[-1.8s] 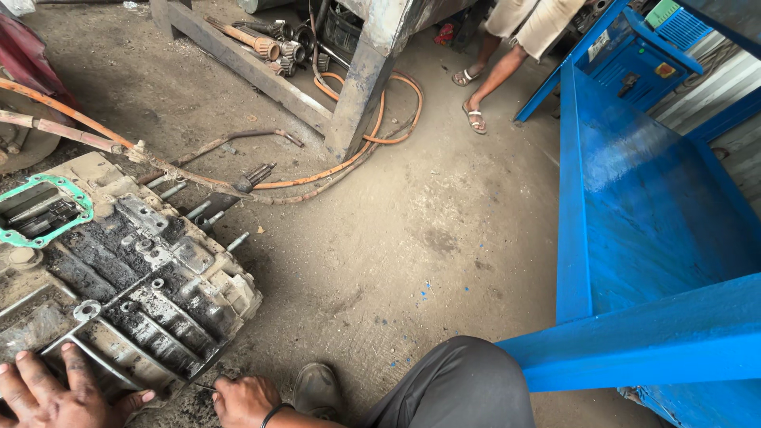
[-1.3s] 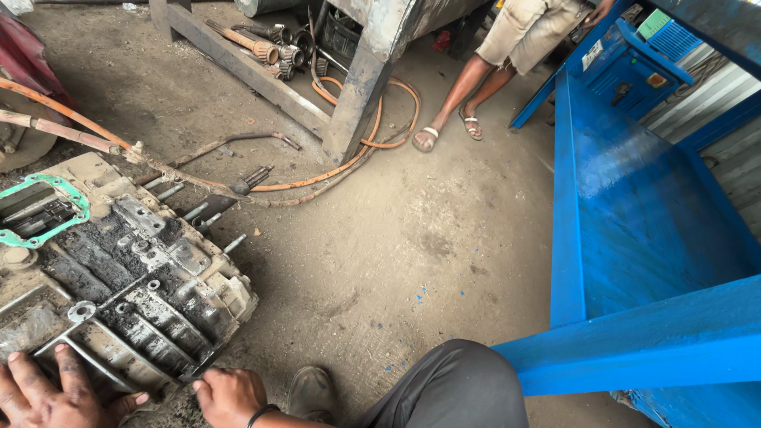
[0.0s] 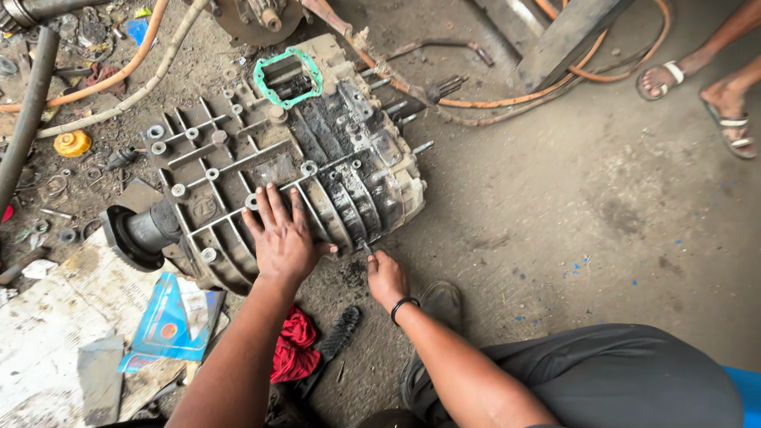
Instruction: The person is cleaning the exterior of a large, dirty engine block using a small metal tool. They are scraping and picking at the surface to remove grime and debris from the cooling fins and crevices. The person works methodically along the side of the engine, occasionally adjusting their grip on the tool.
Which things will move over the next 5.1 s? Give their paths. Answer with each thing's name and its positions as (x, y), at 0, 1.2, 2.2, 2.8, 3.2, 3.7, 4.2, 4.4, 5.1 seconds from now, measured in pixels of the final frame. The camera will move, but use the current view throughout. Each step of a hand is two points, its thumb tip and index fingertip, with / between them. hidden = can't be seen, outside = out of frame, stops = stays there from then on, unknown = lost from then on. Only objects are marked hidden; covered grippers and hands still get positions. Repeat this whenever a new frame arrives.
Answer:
right hand: (370, 256)/(375, 263) (383, 250)/(385, 252) (381, 244)/(383, 248) (379, 245)/(381, 248) (376, 245)/(377, 253) (372, 250)/(372, 260) (377, 247)/(380, 249) (376, 248)/(378, 248) (372, 253)/(375, 251)

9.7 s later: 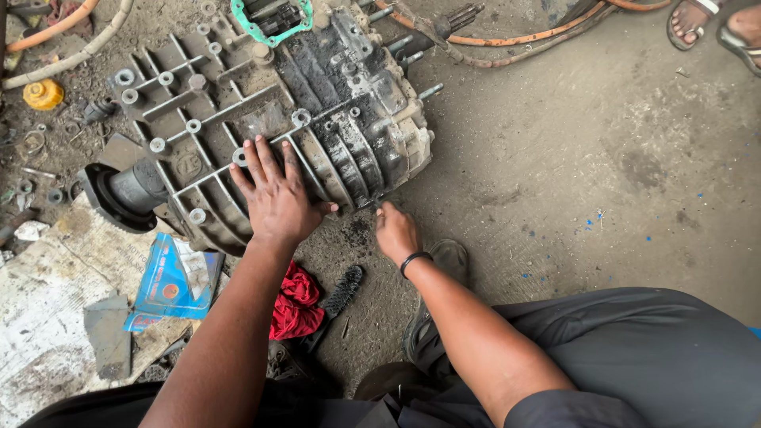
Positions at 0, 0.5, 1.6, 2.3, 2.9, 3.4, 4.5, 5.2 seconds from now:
small flat metal scraper blade: (378, 206) (382, 199) (374, 199) (367, 205) (377, 202) (372, 203) (393, 199) (394, 213)
right hand: (382, 215)/(383, 216) (388, 206)/(391, 207) (380, 207)/(380, 209) (386, 211)/(378, 205) (384, 207)/(378, 209) (375, 201)/(378, 210) (395, 202)/(397, 209) (405, 218)/(400, 219)

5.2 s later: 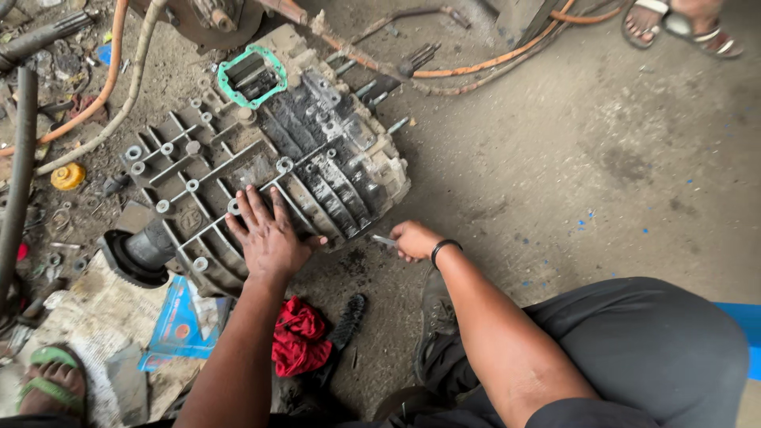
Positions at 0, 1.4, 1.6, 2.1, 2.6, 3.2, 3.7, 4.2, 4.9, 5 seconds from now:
small flat metal scraper blade: (385, 241) (373, 204) (386, 215) (377, 207) (364, 178) (374, 197) (376, 200) (374, 187) (373, 187) (367, 184)
right hand: (396, 246)/(391, 247) (375, 207)/(378, 216) (388, 214)/(392, 224) (380, 210)/(386, 226) (367, 181)/(367, 201) (380, 199)/(389, 209) (377, 201)/(385, 215) (380, 191)/(388, 200) (381, 193)/(386, 202) (374, 194)/(376, 204)

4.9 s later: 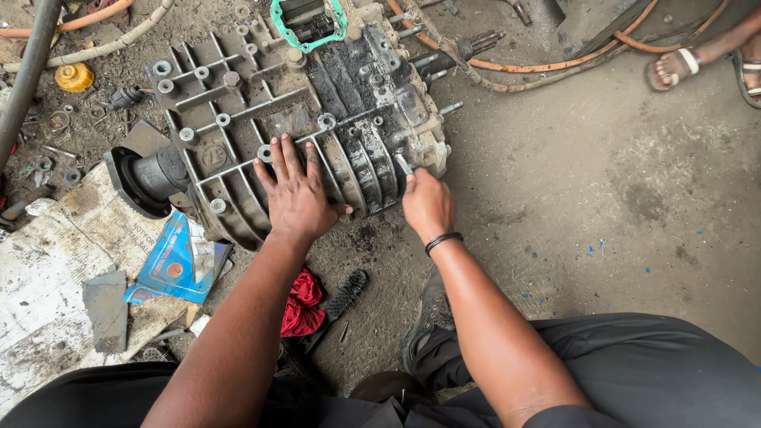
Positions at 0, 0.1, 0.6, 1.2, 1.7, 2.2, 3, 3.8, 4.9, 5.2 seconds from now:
small flat metal scraper blade: (404, 166) (399, 162) (408, 162) (413, 167) (403, 162) (404, 161) (408, 165) (412, 171) (416, 163) (420, 166)
right hand: (412, 174)/(414, 185) (405, 174)/(403, 184) (409, 169)/(412, 175) (414, 172)/(413, 179) (412, 168)/(412, 179) (412, 168)/(414, 179) (408, 172)/(405, 172) (412, 180)/(410, 194) (414, 167)/(415, 179) (420, 169)/(425, 177)

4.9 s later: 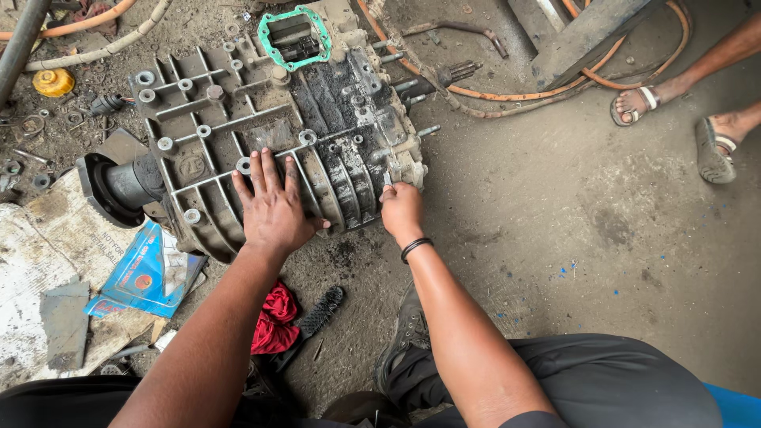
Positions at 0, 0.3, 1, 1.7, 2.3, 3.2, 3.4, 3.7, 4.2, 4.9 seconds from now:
small flat metal scraper blade: (388, 181) (392, 183) (387, 179) (387, 186) (380, 184) (344, 269) (343, 274) (355, 261) (369, 224) (351, 220)
left hand: (326, 227)/(285, 157) (325, 225)/(282, 154) (324, 223)/(282, 152) (323, 226)/(282, 154) (324, 225)/(281, 153) (320, 224)/(275, 152) (319, 224)/(274, 153) (315, 225)/(273, 156) (308, 209)/(280, 177) (351, 198)/(346, 206)
right hand: (386, 185)/(386, 196) (391, 186)/(395, 194) (390, 185)/(392, 194) (388, 185)/(389, 193) (380, 188)/(383, 200) (353, 278)/(351, 273) (349, 278)/(352, 272) (359, 271)/(361, 262) (384, 231)/(381, 240) (354, 226)/(353, 221)

